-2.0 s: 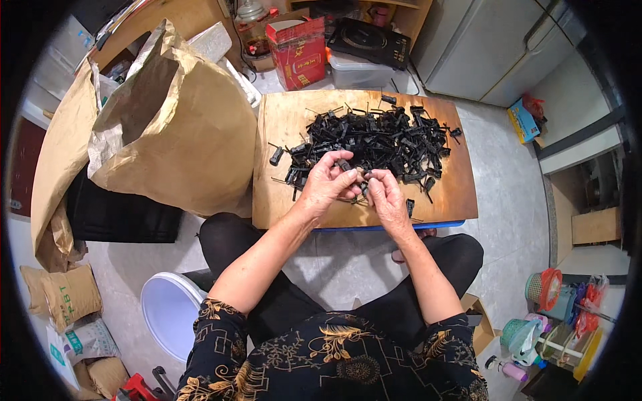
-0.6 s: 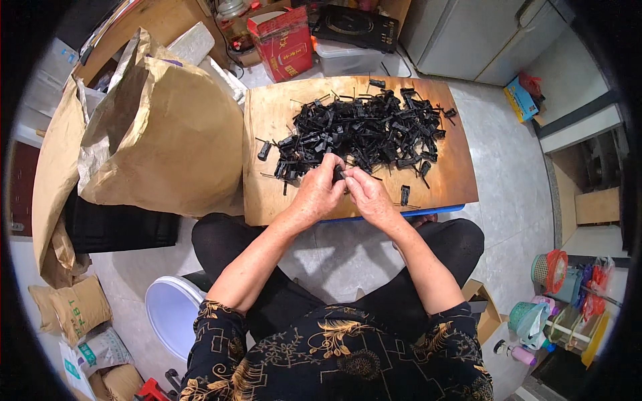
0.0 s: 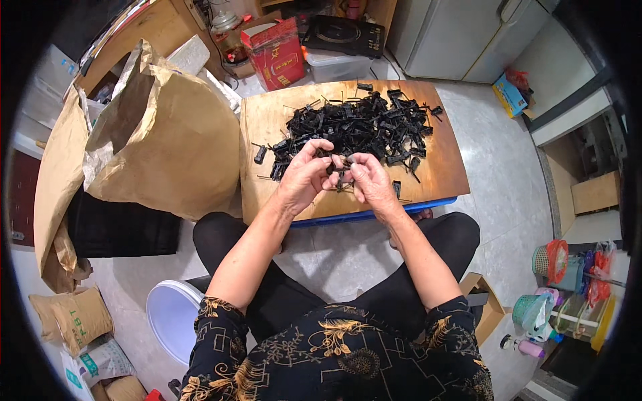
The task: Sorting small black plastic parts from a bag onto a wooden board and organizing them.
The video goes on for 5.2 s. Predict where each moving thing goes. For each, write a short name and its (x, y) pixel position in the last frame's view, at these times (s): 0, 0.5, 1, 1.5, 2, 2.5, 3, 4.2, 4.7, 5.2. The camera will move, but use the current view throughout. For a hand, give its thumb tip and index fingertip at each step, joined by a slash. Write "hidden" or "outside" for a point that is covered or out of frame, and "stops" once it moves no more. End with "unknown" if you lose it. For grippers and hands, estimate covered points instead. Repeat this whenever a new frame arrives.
small black plastic part: (325, 156) (344, 184) (342, 176) (340, 161) (340, 161) (342, 160) (343, 160) hidden hidden hidden
small black plastic part: (396, 187) (396, 187) (396, 187) (396, 187) (396, 187) (396, 187) (396, 187) (357, 178) (351, 177) (341, 168)
small metal trimming blade: (347, 162) (353, 162) (358, 162) (346, 164) (346, 164) (345, 164) (345, 163) (373, 163) (360, 168) (358, 169)
left hand: (331, 161)/(332, 149) (345, 179)/(359, 168) (347, 181)/(355, 166) (340, 169)/(345, 153) (340, 167)/(343, 151) (342, 167)/(345, 152) (342, 169)/(346, 151) (361, 195)/(349, 170) (361, 194)/(353, 167) (350, 176)/(348, 160)

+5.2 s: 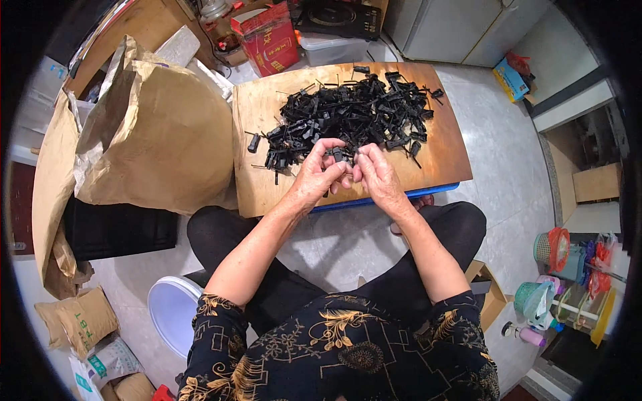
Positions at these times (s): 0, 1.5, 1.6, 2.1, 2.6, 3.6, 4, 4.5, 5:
small black plastic part: hidden (318, 178) (313, 175) (322, 190) hidden hidden hidden (179, 337) (184, 333)
small black plastic part: (338, 154) (326, 144) (327, 148) (345, 169) (347, 157) (325, 163) (146, 281) (172, 322) (178, 322)
small metal trimming blade: (356, 155) (339, 150) (347, 151) (364, 154) (356, 150) (330, 165) hidden hidden hidden
left hand: (348, 163)/(345, 146) (334, 152)/(333, 137) (328, 148)/(330, 133) (344, 166)/(356, 151) (347, 165)/(351, 144) (324, 167)/(328, 151) (148, 282)/(146, 267) (174, 323)/(171, 318) (191, 266)/(185, 255)
right hand: (362, 155)/(357, 157) (349, 154)/(342, 155) (350, 156)/(345, 156) (352, 163)/(347, 162) (359, 152)/(347, 153) (337, 162)/(329, 154) (407, 150)/(412, 142) (410, 153)/(410, 148) (413, 155)/(414, 147)

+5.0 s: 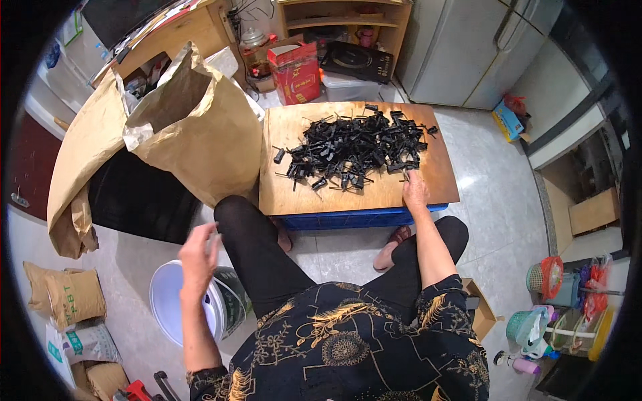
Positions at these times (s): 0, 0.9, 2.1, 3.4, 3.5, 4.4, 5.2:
small black plastic part: (183, 313) (203, 295) hidden hidden hidden hidden hidden
small black plastic part: (180, 300) (202, 292) hidden hidden hidden hidden hidden
small black plastic part: (411, 166) (363, 176) (343, 163) (340, 165) (339, 166) (333, 161) (316, 167)
small metal trimming blade: hidden (384, 170) (348, 168) (355, 158) (351, 160) (339, 172) hidden
left hand: (215, 238)/(212, 228) (374, 192)/(360, 170) (344, 172)/(349, 157) (337, 167)/(344, 158) (338, 168)/(344, 159) (339, 175)/(336, 168) (319, 151)/(320, 158)
right hand: (409, 181)/(410, 175) (379, 179)/(379, 179) (349, 167)/(345, 161) (347, 163)/(345, 164) (346, 163)/(344, 166) (341, 172)/(337, 181) (367, 180)/(370, 173)

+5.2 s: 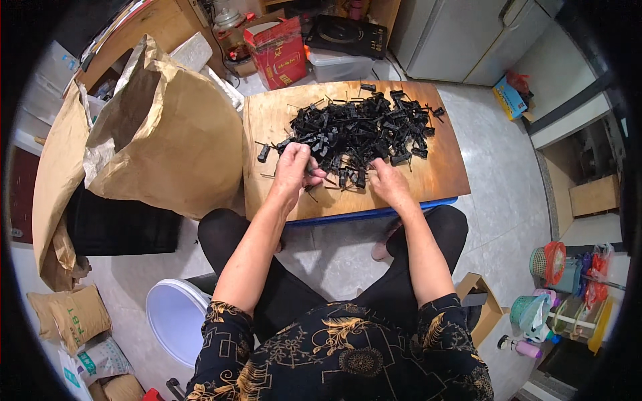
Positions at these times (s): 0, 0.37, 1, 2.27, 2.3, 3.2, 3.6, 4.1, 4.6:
small black plastic part: (360, 178) (360, 178) (349, 174) (330, 162) (330, 162) (337, 161) (333, 161) (336, 161) (340, 165)
small metal trimming blade: hidden hidden (396, 150) (345, 162) stops
left hand: (309, 147)/(310, 154) (310, 157)/(314, 165) (342, 180)/(337, 156) (339, 173)/(332, 151) (338, 173)/(330, 151) (342, 171)/(342, 148) (337, 171)/(336, 148) (338, 170)/(338, 147) (341, 171)/(341, 151)
right hand: (367, 175)/(370, 166) (375, 177)/(377, 171) (384, 158)/(388, 164) (352, 161)/(346, 167) (351, 162)/(346, 167) (347, 163)/(338, 158) (341, 166)/(335, 159) (342, 165)/(336, 158) (343, 166)/(336, 165)

